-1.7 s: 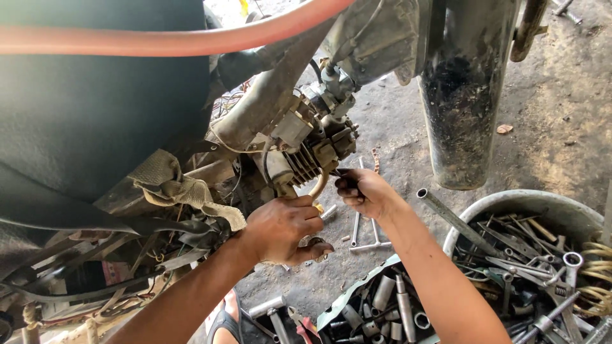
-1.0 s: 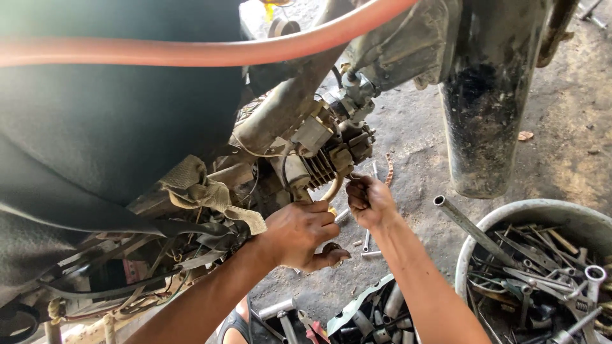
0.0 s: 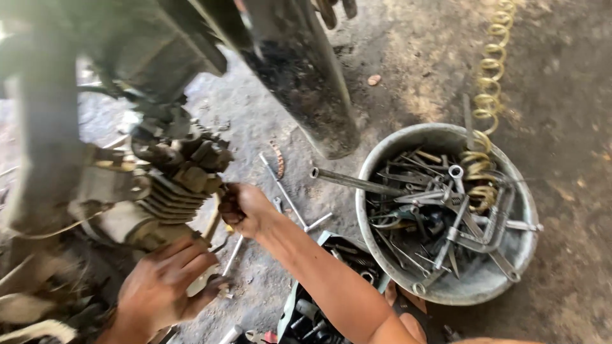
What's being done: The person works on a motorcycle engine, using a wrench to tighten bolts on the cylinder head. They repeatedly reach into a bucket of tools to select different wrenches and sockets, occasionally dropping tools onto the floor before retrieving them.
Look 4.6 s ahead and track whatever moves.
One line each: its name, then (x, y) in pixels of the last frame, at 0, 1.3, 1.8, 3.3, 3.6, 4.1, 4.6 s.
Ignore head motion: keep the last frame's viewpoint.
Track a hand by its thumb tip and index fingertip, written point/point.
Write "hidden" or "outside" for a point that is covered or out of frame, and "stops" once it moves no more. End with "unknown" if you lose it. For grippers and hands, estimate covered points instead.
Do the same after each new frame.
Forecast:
left hand: (215, 284)/(214, 259) (221, 269)/(217, 250) (302, 329)/(298, 326) (301, 293)/(302, 290) (300, 304)/(299, 299) (300, 296)/(301, 287) (299, 292)/(301, 289)
right hand: (230, 181)/(235, 187) (325, 236)/(316, 228) (378, 283)/(367, 271) (361, 259)/(352, 251) (362, 251)/(356, 243) (362, 253)/(355, 246) (358, 256)/(350, 248)

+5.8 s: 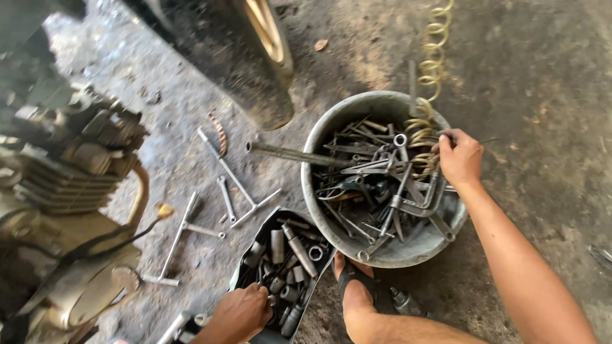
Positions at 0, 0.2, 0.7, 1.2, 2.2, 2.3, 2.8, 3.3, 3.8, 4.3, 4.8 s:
small dark spark plug: hidden hidden hidden hidden hidden hidden hidden (333, 221) (316, 218) (302, 214) (287, 226)
deep steel socket: hidden (280, 281) (250, 216) (238, 212) (239, 228) (248, 232) (283, 231) (288, 212) (285, 204) (270, 215) (256, 229)
long steel pipe: (296, 156) (296, 156) (296, 156) (296, 156) (309, 221) (313, 224) (315, 252) stops
steel C-clamp: (429, 198) (429, 194) (450, 206) stops
chrome ring wrench: (402, 151) (402, 151) (402, 151) (389, 165) (364, 193) (364, 210) hidden hidden hidden hidden hidden
left hand: (267, 309)/(258, 308) (270, 287)/(268, 284) (226, 206)/(252, 211) (223, 197)/(235, 204) (238, 203)/(249, 230) (247, 204)/(257, 229) (278, 201)/(289, 222) (284, 203)/(287, 187) (285, 196)/(276, 186) (263, 209)/(264, 198) (257, 227)/(261, 227)
right hand: (443, 136)/(440, 134) (454, 145)/(451, 144) (405, 154)/(406, 145) (368, 158)/(380, 144) (375, 224)/(387, 206) (376, 231)/(383, 216) (339, 251)/(332, 217) (327, 226)/(322, 218) (318, 225)/(310, 207) (312, 225)/(306, 213) (293, 232)/(286, 222)

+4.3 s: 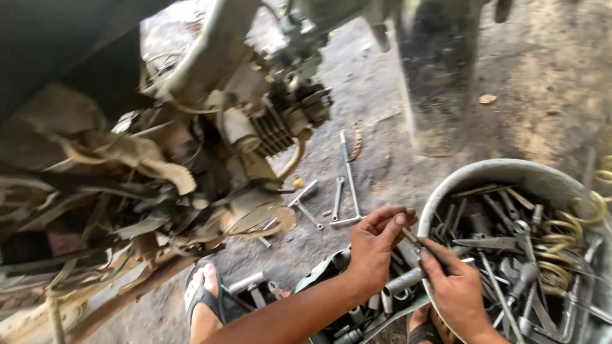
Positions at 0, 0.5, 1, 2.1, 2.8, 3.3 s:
small dark spark plug: (417, 243) (401, 245) (419, 264) (407, 240) (418, 267) (445, 311)
deep steel socket: (402, 229) (378, 232) (402, 254) (394, 216) (361, 265) outside
left hand: (401, 222)/(400, 212) (382, 232)/(381, 233) (415, 263)/(418, 256) (393, 211)/(398, 211) (368, 255)/(351, 276) outside
right hand: (424, 258)/(420, 243) (406, 254)/(400, 241) (416, 271)/(412, 258) (411, 247)/(407, 237) (420, 272)/(414, 265) (437, 322)/(427, 293)

